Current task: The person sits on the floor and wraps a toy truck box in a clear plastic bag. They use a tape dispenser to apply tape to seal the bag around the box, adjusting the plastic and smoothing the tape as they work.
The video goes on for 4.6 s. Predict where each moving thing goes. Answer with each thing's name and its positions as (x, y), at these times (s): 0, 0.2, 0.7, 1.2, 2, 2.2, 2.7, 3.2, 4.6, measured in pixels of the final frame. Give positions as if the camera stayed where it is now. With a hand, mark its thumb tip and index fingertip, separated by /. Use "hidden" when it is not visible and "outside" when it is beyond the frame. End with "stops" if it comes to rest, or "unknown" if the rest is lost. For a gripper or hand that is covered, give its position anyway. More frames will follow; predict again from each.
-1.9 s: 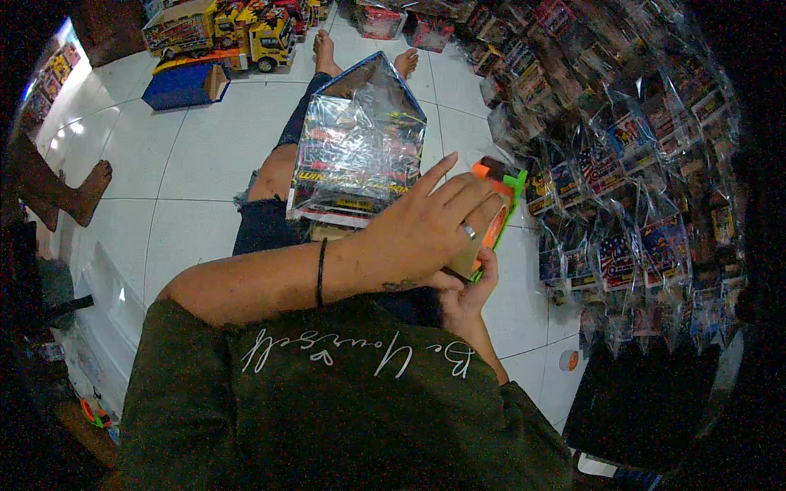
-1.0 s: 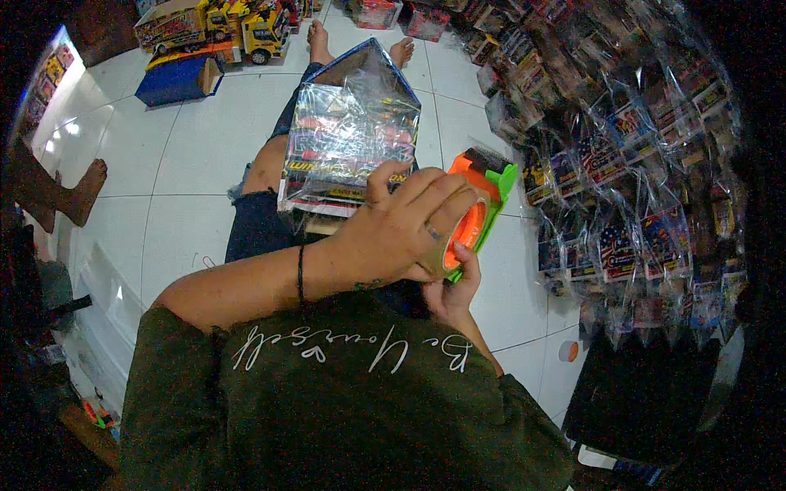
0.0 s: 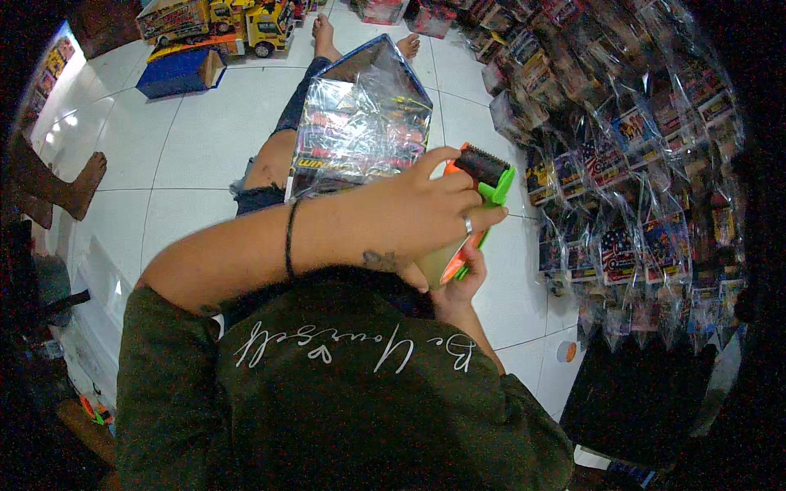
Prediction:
toy truck box in clear plastic bag: (362, 128) (362, 128) (362, 128) (357, 126) (376, 139) (369, 140) (370, 141) (372, 141) (386, 159)
green and orange tape dispenser: (470, 216) (472, 195) (425, 180) (425, 180) (425, 180) (425, 180) (425, 180) hidden (309, 105)
left hand: (428, 276)/(499, 223) (411, 268)/(466, 203) (360, 106)/(397, 37) (392, 42)/(395, 1) (342, 206)/(355, 90) (343, 199)/(359, 85) (349, 212)/(375, 123) (356, 203)/(388, 130) (375, 195)/(390, 148)
right hand: (464, 247)/(452, 216) (480, 223)/(472, 203) (483, 180)/(499, 168) (414, 72)/(419, 63) (395, 158)/(420, 109) (396, 181)/(391, 125) (396, 198)/(400, 135) (385, 214)/(394, 164) (274, 96)/(230, 85)

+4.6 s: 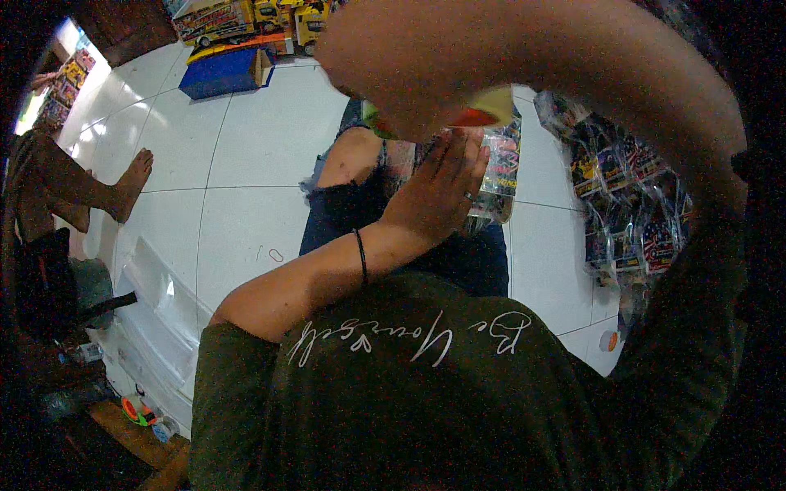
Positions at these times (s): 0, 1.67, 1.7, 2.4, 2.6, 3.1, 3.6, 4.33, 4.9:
toy truck box in clear plastic bag: (479, 160) (432, 153) (429, 157) (363, 103) (365, 178) (377, 150) stops
green and orange tape dispenser: (452, 113) (525, 211) stops
left hand: (464, 192)/(479, 149) (399, 108)/(401, 119) (395, 119)/(393, 126) (455, 206)/(452, 155) (458, 240)/(461, 191) (353, 144)/(338, 118) (354, 126)/(347, 105) (361, 93)/(354, 94) (365, 100)/(353, 102)
right hand: (400, 98)/(345, 83) (485, 92)/(449, 93) (475, 95)/(440, 98) (421, 70)/(405, 68) (381, 109)/(374, 117) (383, 84)/(383, 64) (395, 90)/(403, 81) (383, 87)/(381, 75) (391, 94)/(390, 81)

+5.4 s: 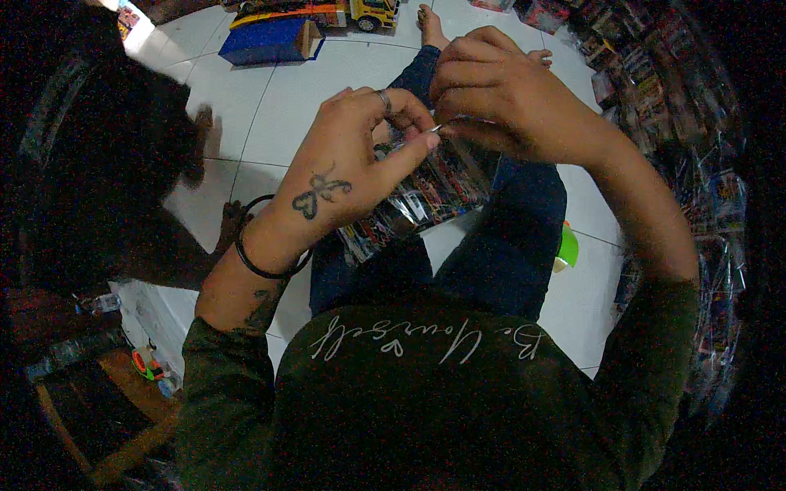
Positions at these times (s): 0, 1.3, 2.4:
toy truck box in clear plastic bag: (425, 187) (422, 182) (397, 195)
left hand: (429, 141)/(415, 126) (412, 141)/(406, 128) (373, 180)/(368, 157)
right hand: (460, 131)/(450, 114) (450, 135)/(446, 121) (434, 150)/(426, 137)

